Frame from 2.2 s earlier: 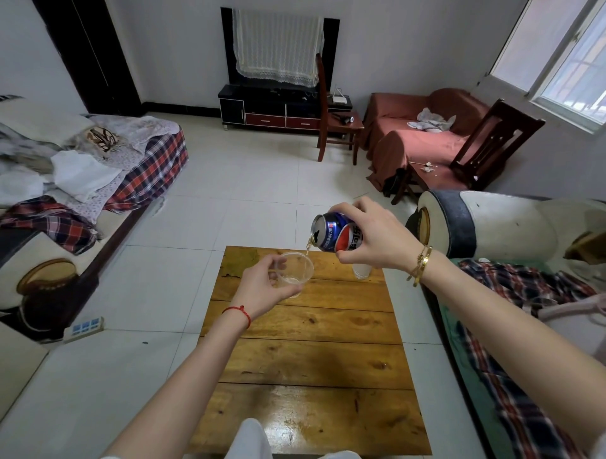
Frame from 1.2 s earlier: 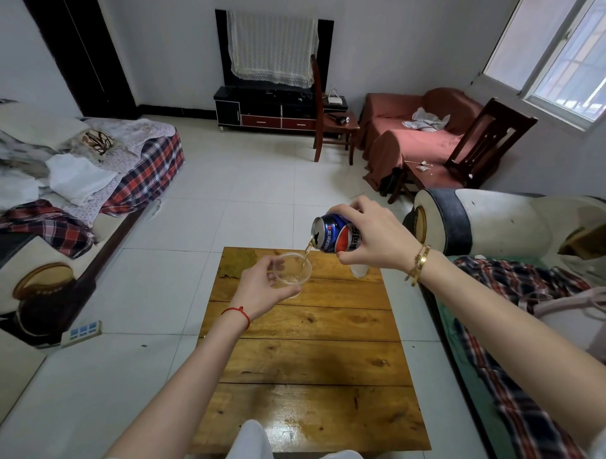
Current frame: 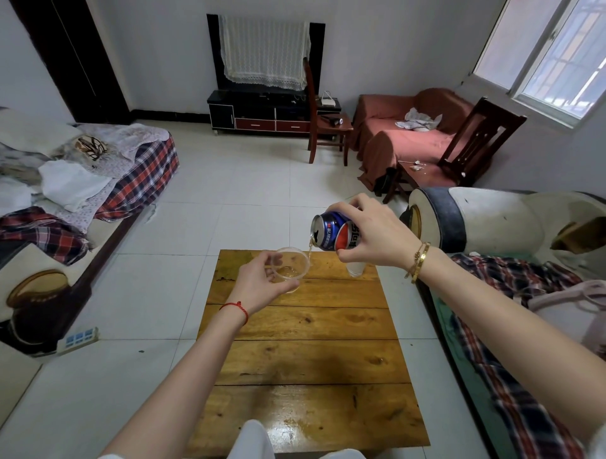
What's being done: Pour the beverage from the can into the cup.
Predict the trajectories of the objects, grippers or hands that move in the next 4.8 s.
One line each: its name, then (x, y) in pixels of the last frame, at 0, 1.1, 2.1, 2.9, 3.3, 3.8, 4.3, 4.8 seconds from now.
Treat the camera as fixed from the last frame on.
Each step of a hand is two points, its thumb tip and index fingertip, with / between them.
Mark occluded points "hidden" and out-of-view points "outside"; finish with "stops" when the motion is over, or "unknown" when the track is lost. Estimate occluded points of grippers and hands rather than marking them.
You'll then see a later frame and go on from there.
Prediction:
blue Pepsi can: (335, 232) (329, 232) (333, 228) (336, 225) (338, 225) (339, 232) (347, 249) (343, 296)
clear plastic cup: (288, 268) (290, 268) (294, 267) (295, 263) (298, 263) (298, 267) (291, 277) (277, 301)
left hand: (300, 282)/(281, 255) (302, 280)/(284, 255) (306, 279)/(287, 254) (307, 276)/(290, 252) (310, 275)/(292, 251) (311, 280)/(293, 254) (303, 291)/(285, 267) (289, 311)/(273, 290)
right hand: (336, 253)/(329, 213) (330, 253)/(322, 212) (334, 247)/(325, 206) (338, 243)/(328, 203) (339, 242)/(330, 202) (341, 250)/(332, 210) (339, 268)/(346, 234) (333, 311)/(347, 288)

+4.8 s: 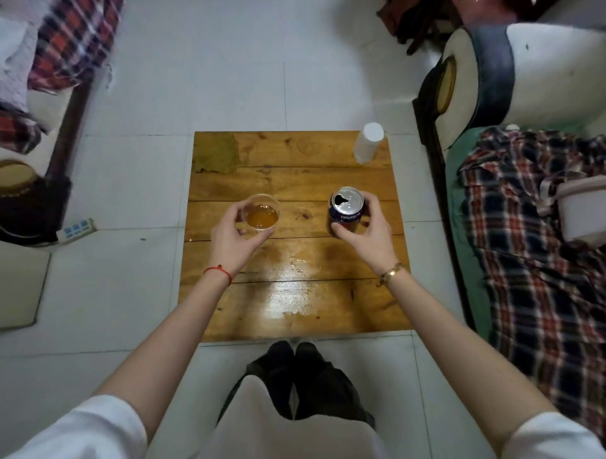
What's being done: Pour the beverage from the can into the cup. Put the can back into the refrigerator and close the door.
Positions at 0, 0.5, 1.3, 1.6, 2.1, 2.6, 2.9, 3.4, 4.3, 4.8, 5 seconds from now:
blue Pepsi can: (347, 207) (343, 236) (336, 245) (335, 245) (335, 245) (334, 236) (321, 241) (292, 276) outside outside outside
clear plastic cup: (260, 214) (266, 242) (269, 250) (270, 249) (270, 249) (270, 249) (270, 249) (270, 249) (270, 249) hidden hidden
left hand: (275, 228)/(253, 201) (276, 255)/(261, 235) (282, 262)/(263, 243) (281, 277)/(278, 273) (311, 256)/(315, 259) (315, 247)/(318, 253) (302, 252)/(305, 258) (273, 290)/(281, 294) outside outside outside
right hand: (332, 226)/(352, 195) (329, 248)/(346, 229) (324, 253)/(341, 237) (329, 255)/(349, 236) (332, 255)/(344, 240) (335, 244)/(348, 222) (324, 251)/(336, 223) (304, 289)/(306, 254) outside outside outside

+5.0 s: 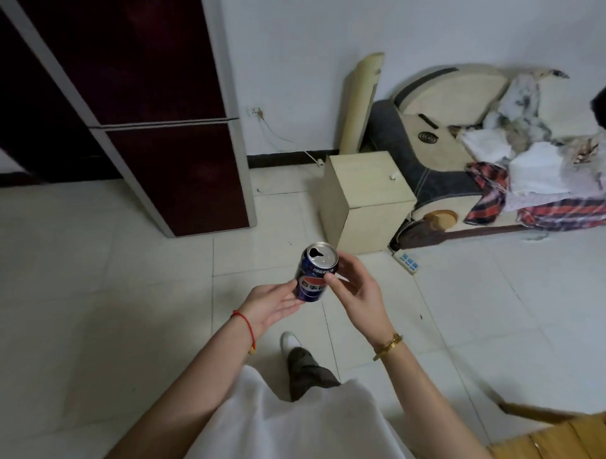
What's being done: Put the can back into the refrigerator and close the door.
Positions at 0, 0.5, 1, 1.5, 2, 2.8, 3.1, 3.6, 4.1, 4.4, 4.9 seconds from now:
blue Pepsi can: (315, 272) (197, 182) (102, 148) outside outside outside outside outside outside outside outside
dark red upper refrigerator door: (133, 59) (133, 59) (133, 59) (133, 59) (133, 59) (133, 59) (133, 59) outside outside (116, 2) (178, 23)
left hand: (299, 281)/(302, 289) (188, 196)/(195, 207) (95, 163)/(107, 171) outside outside outside outside outside outside outside outside
right hand: (326, 275)/(330, 255) (201, 174)/(202, 160) (104, 138)/(105, 128) outside outside outside outside outside outside outside (21, 72)/(1, 33)

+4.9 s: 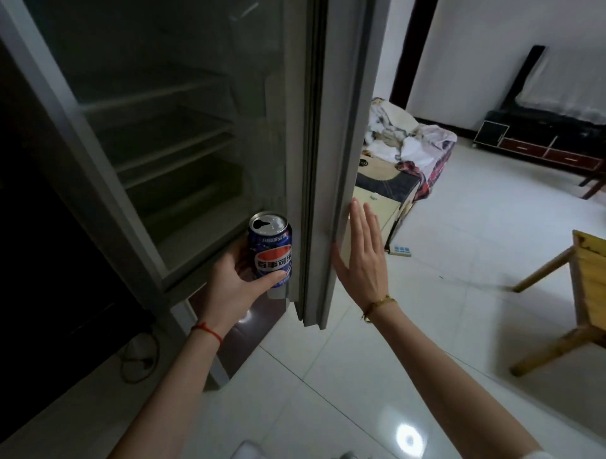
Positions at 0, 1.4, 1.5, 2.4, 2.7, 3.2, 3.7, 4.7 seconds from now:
blue Pepsi can: (271, 250) (433, 178) (433, 172) (442, 128) (446, 94) (411, 81) (404, 90) (423, 88)
dark red upper refrigerator door: (312, 147) (342, 118) (342, 118) (321, 103) (313, 98) (311, 97) (307, 97) (316, 98)
left hand: (282, 277)/(261, 240) (441, 196)/(424, 172) (442, 190)/(424, 166) (449, 144)/(432, 125) (455, 109)/(436, 92) (418, 94)/(402, 81) (415, 102)/(393, 93) (427, 112)/(420, 100)
right hand: (335, 240)/(358, 206) (460, 155)/(468, 134) (460, 149)/(467, 132) (451, 110)/(445, 107) (444, 105)/(438, 103) (437, 99)/(429, 98) (436, 99)/(427, 97) (440, 104)/(432, 102)

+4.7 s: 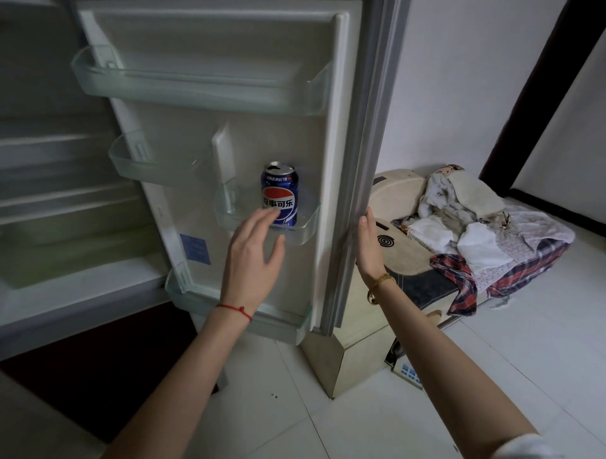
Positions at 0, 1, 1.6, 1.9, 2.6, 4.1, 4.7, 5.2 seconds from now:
dark red upper refrigerator door: (251, 166) (207, 230) outside outside outside outside outside outside
left hand: (278, 235)/(275, 211) (185, 336)/(157, 283) outside outside outside outside outside outside
right hand: (362, 218)/(369, 208) (298, 325)/(317, 289) (77, 455)/(87, 392) outside outside outside outside outside

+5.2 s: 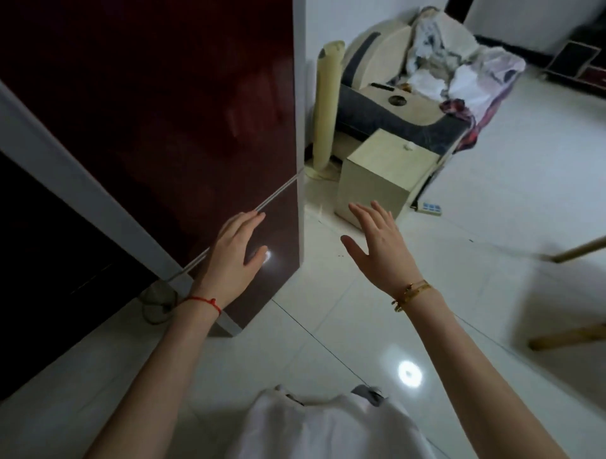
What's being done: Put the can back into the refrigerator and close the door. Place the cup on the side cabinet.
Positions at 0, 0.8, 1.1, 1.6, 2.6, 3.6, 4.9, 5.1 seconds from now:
left hand: (262, 246)/(262, 212) outside outside outside outside outside outside outside
right hand: (343, 235)/(352, 203) outside outside outside outside outside outside outside

